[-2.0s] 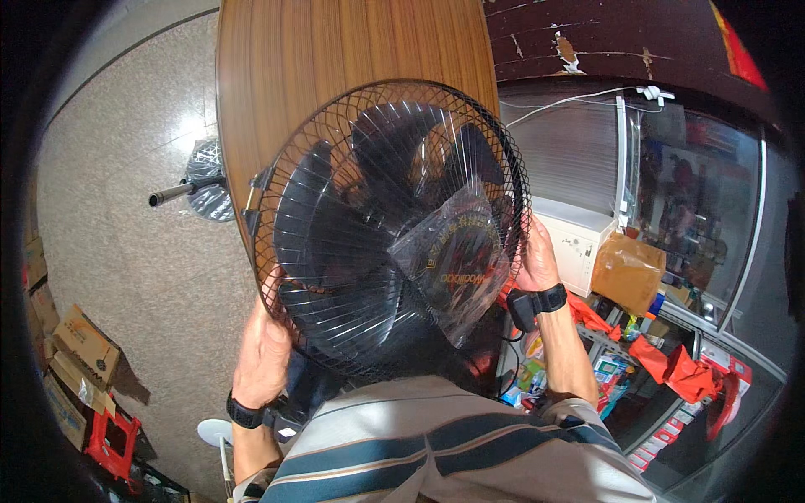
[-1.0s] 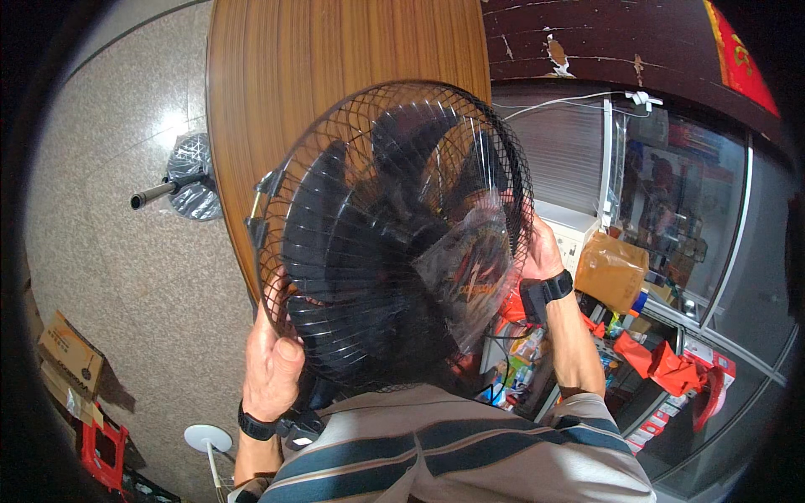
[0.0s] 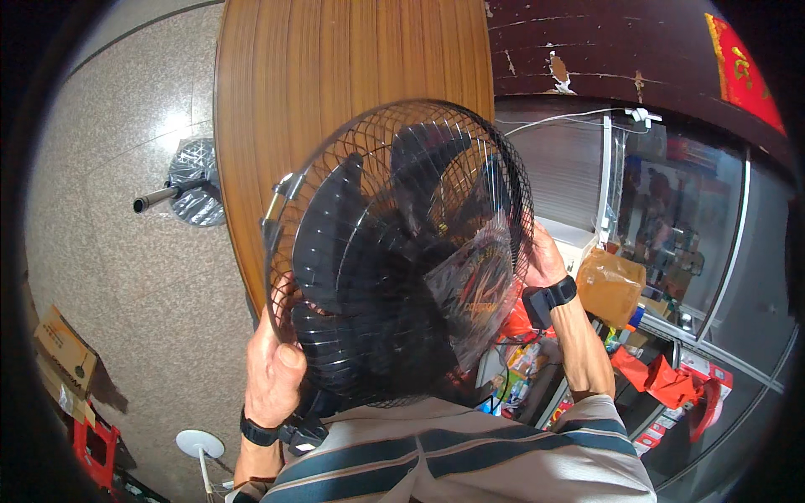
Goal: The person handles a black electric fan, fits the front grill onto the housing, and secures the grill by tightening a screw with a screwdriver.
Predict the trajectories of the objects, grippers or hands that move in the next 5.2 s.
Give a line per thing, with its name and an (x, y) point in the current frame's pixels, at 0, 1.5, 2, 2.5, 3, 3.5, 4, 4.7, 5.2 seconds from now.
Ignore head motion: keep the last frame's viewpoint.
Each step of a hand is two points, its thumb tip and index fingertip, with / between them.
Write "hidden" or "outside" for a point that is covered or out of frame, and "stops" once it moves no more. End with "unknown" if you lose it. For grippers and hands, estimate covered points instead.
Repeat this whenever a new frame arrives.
black electric fan head with wire grill: (398, 255) (392, 248) (393, 249) (391, 251) (388, 248) (402, 319) (402, 324) (467, 444) (467, 444)
left hand: (285, 352)/(288, 279) (272, 341)/(277, 262) (269, 342)/(279, 255) (268, 351)/(274, 260) (331, 404)/(276, 315) (356, 419)/(296, 327) (347, 407)/(320, 360) outside outside
right hand: (522, 217)/(501, 209) (521, 165)/(501, 163) (510, 161)/(500, 164) (509, 162)/(501, 168) (518, 220)/(500, 212) (546, 260)/(540, 245) outside outside (535, 416)/(532, 394)

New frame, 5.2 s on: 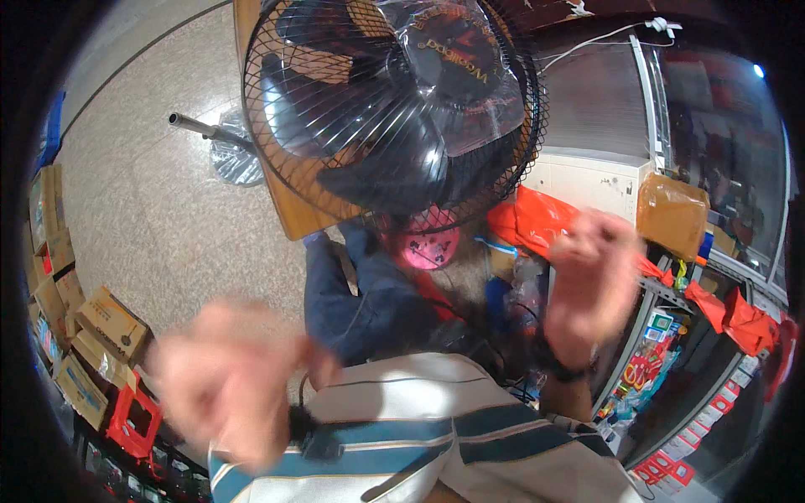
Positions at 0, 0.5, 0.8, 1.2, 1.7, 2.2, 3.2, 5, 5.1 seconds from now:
black electric fan head with wire grill: (394, 98) (381, 94) (378, 97) (377, 97) (396, 83) (417, 84) (409, 75) (428, 58) (428, 57)
left hand: (240, 353)/(267, 350) (395, 250)/(395, 236) (400, 252)/(404, 246) (400, 249)/(407, 246) (408, 236)/(412, 234) (414, 232)/(417, 232) (316, 210)/(308, 195) (253, 132)/(244, 141) (249, 111)/(240, 115)
right hand: (605, 250)/(592, 219) (479, 185)/(474, 170) (496, 188)/(484, 166) (494, 188)/(480, 171) (559, 179)/(547, 167) (608, 150)/(598, 146) (537, 18)/(513, 18) (514, 28)/(494, 26) (514, 28)/(494, 26)

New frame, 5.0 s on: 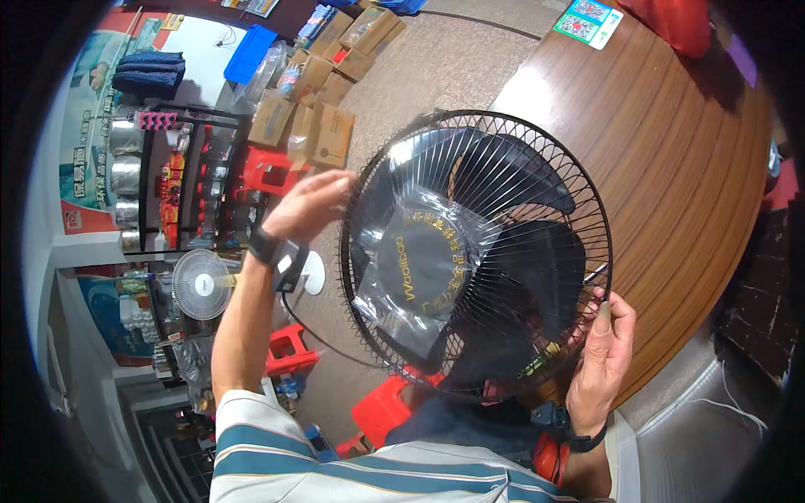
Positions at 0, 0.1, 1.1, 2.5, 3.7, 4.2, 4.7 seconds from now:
black electric fan head with wire grill: (478, 255) (479, 254) (477, 263) (450, 261) (462, 261) (473, 262) (479, 263)
left hand: (339, 188)/(354, 185) (343, 178)/(358, 173) (410, 113)/(419, 114) (336, 273)/(356, 276) (336, 296)/(346, 288) (343, 318)/(357, 315) (352, 328)/(363, 320)
right hand: (595, 318)/(591, 296) (597, 318)/(592, 296) (603, 322)/(602, 293) (560, 386)/(567, 363) (534, 382)/(543, 356) stops

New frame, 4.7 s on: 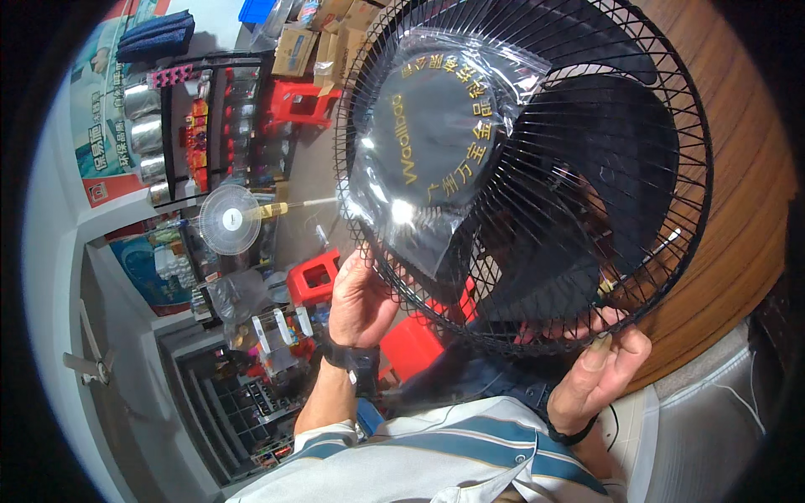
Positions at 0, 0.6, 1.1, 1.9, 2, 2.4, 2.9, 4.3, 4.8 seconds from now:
black electric fan head with wire grill: (525, 170) (521, 174) (522, 180) (528, 187) (526, 186) (526, 185) (527, 186) (510, 172) (512, 173)
left hand: (358, 253)/(374, 243) (365, 251)/(378, 236) (370, 255)/(384, 241) (386, 284)/(398, 272) (386, 284)/(399, 275) (414, 313)/(422, 287) (421, 312)/(422, 281) (458, 343)/(475, 346) (455, 335)/(473, 331)
right hand: (586, 352)/(609, 313) (589, 354)/(601, 309) (589, 352)/(610, 317) (590, 357)/(605, 314) (589, 355)/(608, 313) (596, 352)/(602, 308) (593, 341)/(618, 309) (511, 352)/(533, 333) (514, 348)/(535, 329)

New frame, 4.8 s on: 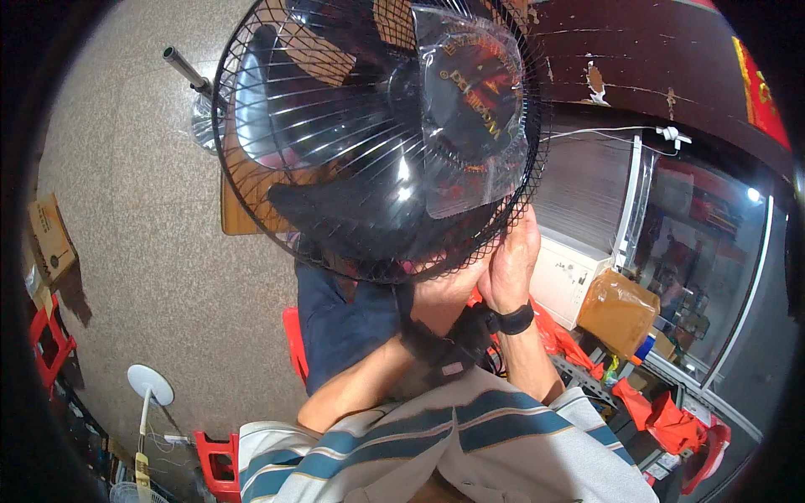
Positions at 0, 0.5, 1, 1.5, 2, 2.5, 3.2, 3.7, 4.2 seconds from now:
black electric fan head with wire grill: (381, 128) (377, 127) (371, 145) (375, 152) (374, 149) (336, 106) (419, 107) (418, 109) (443, 101)
left hand: (471, 251)/(484, 228) (452, 273)/(457, 264) (450, 275)/(451, 259) (447, 283)/(457, 256) (241, 229)/(170, 165) (312, 214)/(198, 129) outside/(251, 16) outside/(260, 20) outside
right hand: (510, 204)/(500, 189) (519, 210)/(507, 190) (516, 216)/(493, 197) (501, 224)/(478, 208) (506, 223)/(481, 204) (646, 276)/(643, 204) (741, 423)/(750, 411) (756, 386)/(771, 364) (759, 378)/(777, 324)

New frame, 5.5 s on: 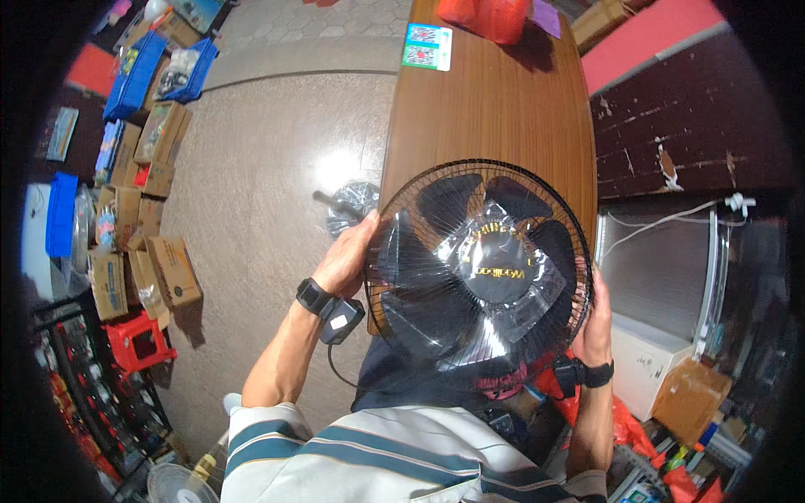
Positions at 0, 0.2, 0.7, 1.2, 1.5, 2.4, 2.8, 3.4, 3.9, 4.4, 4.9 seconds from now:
black electric fan head with wire grill: (479, 277) (469, 268) (444, 259) (441, 258) (439, 255) (460, 250) (492, 267) (478, 253) (475, 254) (474, 248) (475, 247)
left hand: (370, 213)/(395, 226) (361, 211)/(386, 225) (348, 214)/(374, 225) (349, 217)/(371, 225) (351, 219)/(373, 223) (358, 202)/(376, 224) (393, 223)/(411, 235) (377, 198)/(395, 198) (379, 184)/(390, 189) (404, 163)/(406, 178) (406, 160)/(409, 174)
right hand: (595, 275)/(571, 261) (589, 265)/(568, 249) (566, 240)/(546, 233) (561, 238)/(551, 227) (548, 230)/(539, 226) (592, 271)/(574, 252) (604, 293)/(586, 272) (586, 287)/(568, 270) (575, 292)/(560, 274) (581, 266)/(556, 256) (578, 271)/(557, 256)

